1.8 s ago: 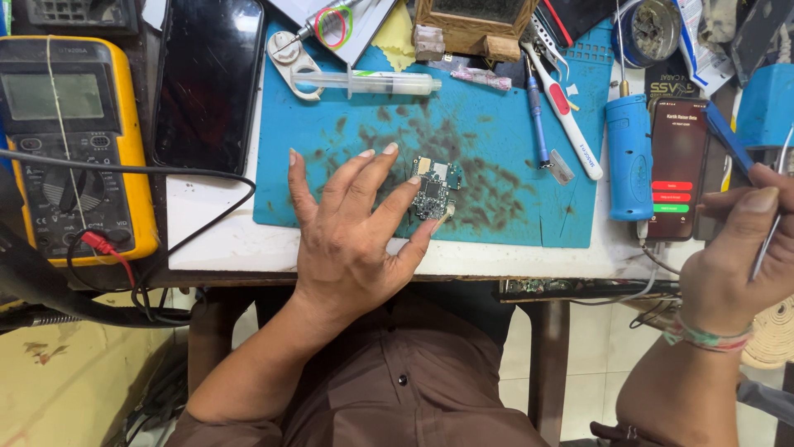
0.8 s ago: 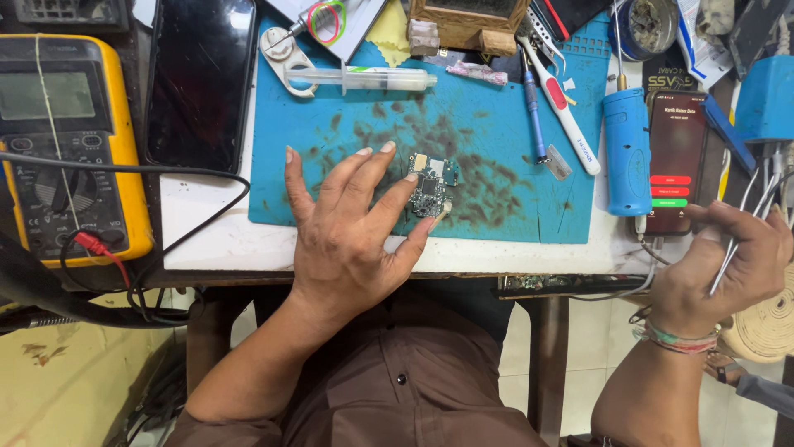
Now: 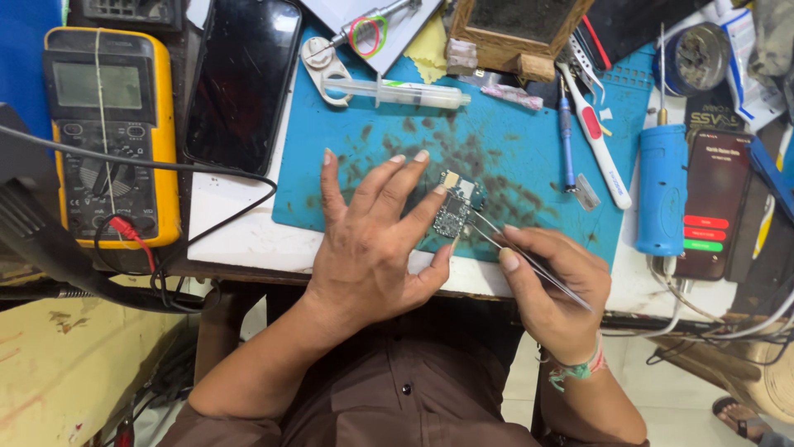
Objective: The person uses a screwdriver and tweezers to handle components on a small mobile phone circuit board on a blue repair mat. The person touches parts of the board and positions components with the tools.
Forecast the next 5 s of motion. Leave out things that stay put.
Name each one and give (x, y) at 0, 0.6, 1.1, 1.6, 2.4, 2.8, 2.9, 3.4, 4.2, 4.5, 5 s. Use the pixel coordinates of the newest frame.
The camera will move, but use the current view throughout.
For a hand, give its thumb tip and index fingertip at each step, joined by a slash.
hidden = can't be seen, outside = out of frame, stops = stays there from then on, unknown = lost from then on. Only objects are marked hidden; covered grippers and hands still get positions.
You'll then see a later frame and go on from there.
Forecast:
straight steel tweezers: (527, 260) (525, 267) (528, 262) (526, 265) (525, 273) (524, 274) (525, 275) (521, 274) (519, 274) (610, 343) (733, 328)
left hand: (447, 251)/(439, 193) (447, 252)/(445, 216) (447, 251)/(445, 218) (445, 252)/(445, 217) (442, 255)/(444, 218) (442, 253)/(444, 218) (442, 253)/(443, 218) (441, 253)/(444, 218) (452, 258)/(449, 232) (454, 258)/(438, 248) (456, 257)/(437, 240)
right hand: (508, 254)/(513, 232) (499, 252)/(509, 243) (504, 250)/(512, 238) (503, 250)/(512, 240) (497, 258)/(506, 250) (495, 262)/(503, 253) (495, 261)/(504, 252) (493, 261)/(500, 250) (492, 265)/(501, 251) (590, 305)/(581, 287) (667, 293)/(776, 286)

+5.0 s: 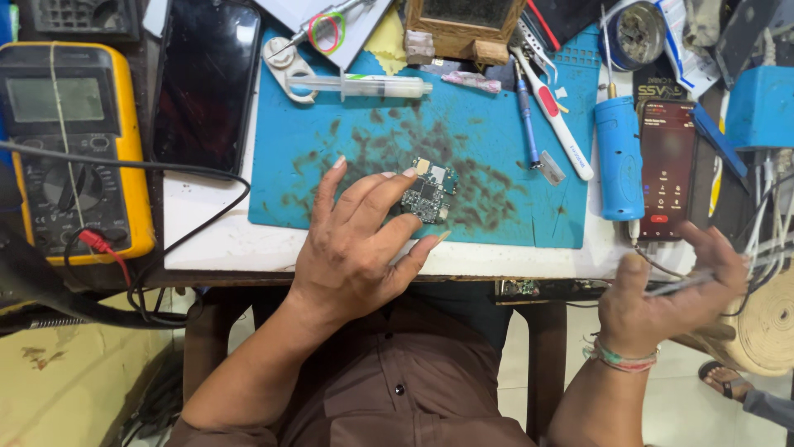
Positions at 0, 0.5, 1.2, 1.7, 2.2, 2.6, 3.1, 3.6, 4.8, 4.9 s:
straight steel tweezers: (695, 281) (584, 280) (497, 277) (674, 314) (710, 284) (726, 283) (724, 215) hidden (517, 234) (506, 226)
left hand: (433, 242)/(412, 228) (425, 241)/(420, 199) (422, 251)/(427, 238) (441, 262)/(398, 261) (432, 243)/(409, 235) (430, 239)/(410, 224) (427, 236)/(407, 211) (426, 237)/(407, 211) (425, 237)/(394, 173) (425, 237)/(396, 174)
right hand: (632, 254)/(729, 237) (578, 281)/(591, 240) (499, 284)/(460, 262) (679, 290)/(695, 269) (666, 270)/(682, 245) (687, 262)/(734, 235) (682, 228)/(700, 197) (683, 196)/(687, 167) (512, 229)/(514, 193) (496, 226)/(498, 197)

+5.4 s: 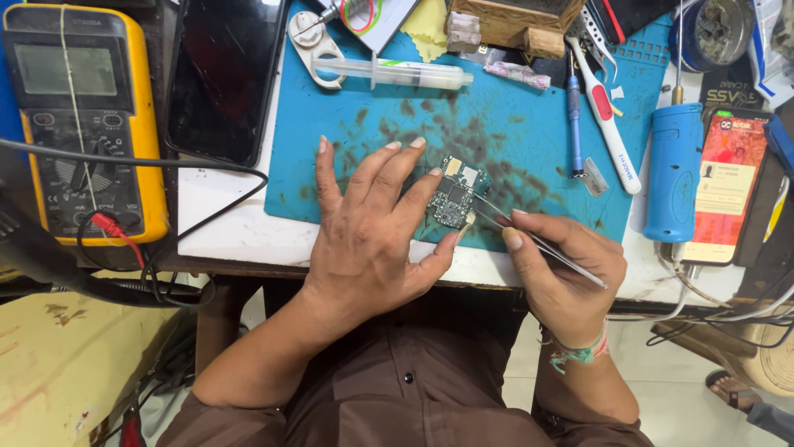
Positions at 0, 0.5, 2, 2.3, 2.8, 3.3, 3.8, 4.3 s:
straight steel tweezers: (540, 242) (535, 272) hidden (566, 244) (554, 250) (548, 259) stops
small green phone circuit board: (458, 194) (461, 194) (460, 195) (463, 199) (472, 210) stops
left hand: (453, 242)/(432, 177) (450, 252)/(448, 242) (468, 245)/(426, 175) (464, 244)/(450, 178) (460, 250)/(466, 188) (459, 250)/(472, 199) (469, 253)/(464, 211) (469, 254)/(464, 211)
right hand: (511, 233)/(521, 212) (516, 271)/(518, 250) (758, 278)/(733, 234) (554, 239)/(554, 215) (535, 239)/(543, 222) (524, 247)/(530, 233) stops

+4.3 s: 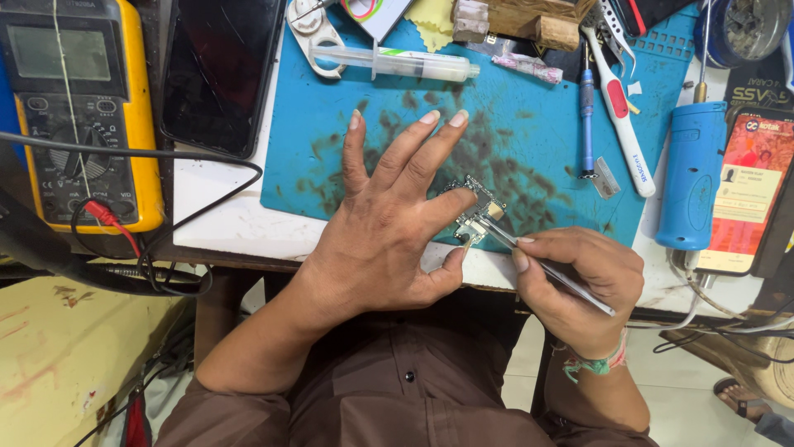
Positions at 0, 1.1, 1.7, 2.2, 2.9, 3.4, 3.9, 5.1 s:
straight steel tweezers: (545, 263) (550, 263) (549, 279) (561, 254) (558, 250) (556, 252) (562, 257) (586, 251)
left hand: (467, 253)/(464, 208) (466, 251)/(468, 204) (473, 252)/(465, 246) (480, 256)/(458, 206) (477, 242)/(462, 196) (478, 246)/(462, 200) stops
right hand: (522, 252)/(530, 237) (525, 251)/(530, 237) (524, 271)/(524, 256) (542, 238)/(552, 223) (536, 233)/(546, 222) (535, 236)/(545, 225) (540, 238)/(550, 228) (575, 243)/(572, 216)

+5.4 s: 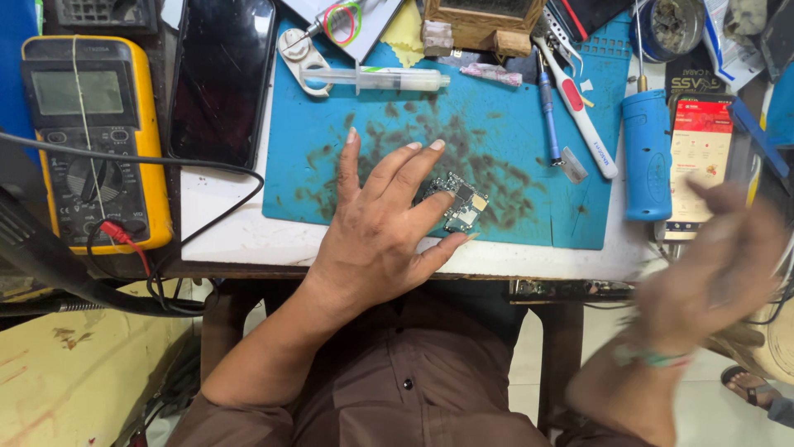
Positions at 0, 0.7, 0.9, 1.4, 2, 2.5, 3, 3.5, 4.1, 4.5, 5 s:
straight steel tweezers: (729, 255) (763, 155) (766, 162) (559, 240) (523, 263) (541, 266) (543, 265) (545, 263) (542, 233) (535, 233) (534, 238)
left hand: (462, 240)/(446, 203) (458, 240)/(444, 201) (459, 241)/(443, 202) (465, 243)/(447, 190) (457, 253)/(458, 245) (457, 241)/(465, 225) (455, 249)/(466, 236) (450, 246)/(465, 235) (464, 246)/(450, 198) stops
right hand: (708, 217)/(697, 188) (738, 167)/(740, 128) (746, 168)/(745, 132) (547, 234)/(548, 209) (498, 256)/(500, 243) (523, 254)/(520, 251) (527, 260)/(519, 253) (533, 259)/(523, 251) (522, 225)/(532, 207) (515, 227)/(524, 209) (511, 229)/(520, 211)

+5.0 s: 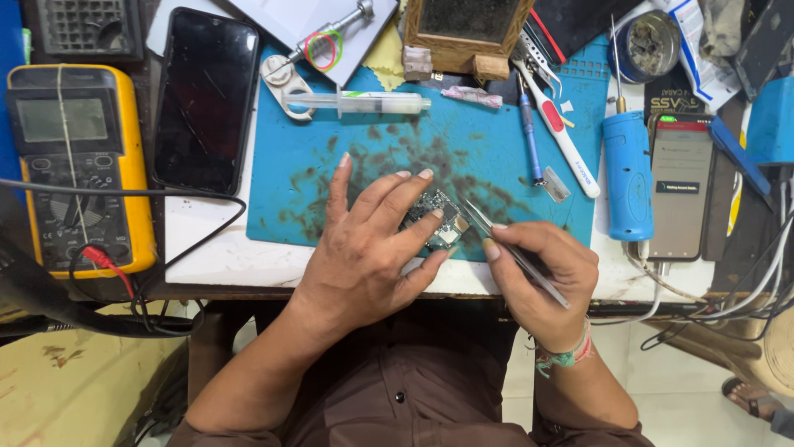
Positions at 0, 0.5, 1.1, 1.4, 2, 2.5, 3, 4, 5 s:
straight steel tweezers: (516, 255) (518, 261) (515, 262) (515, 262) (518, 262) (508, 278) (528, 258) (705, 304) (740, 246)
left hand: (442, 258)/(437, 217) (440, 257)/(437, 220) (442, 258)/(438, 221) (441, 258)/(437, 221) (441, 259)/(437, 220) (431, 269)/(437, 256) (439, 263)/(415, 247) (448, 260)/(417, 195) (448, 261)/(419, 194)
right hand: (494, 246)/(501, 229) (493, 246)/(499, 234) (488, 248)/(496, 234) (489, 248)/(496, 233) (491, 248)/(499, 235) (479, 278)/(483, 261) (508, 254)/(511, 239) (664, 296)/(698, 273) (703, 246)/(737, 214)

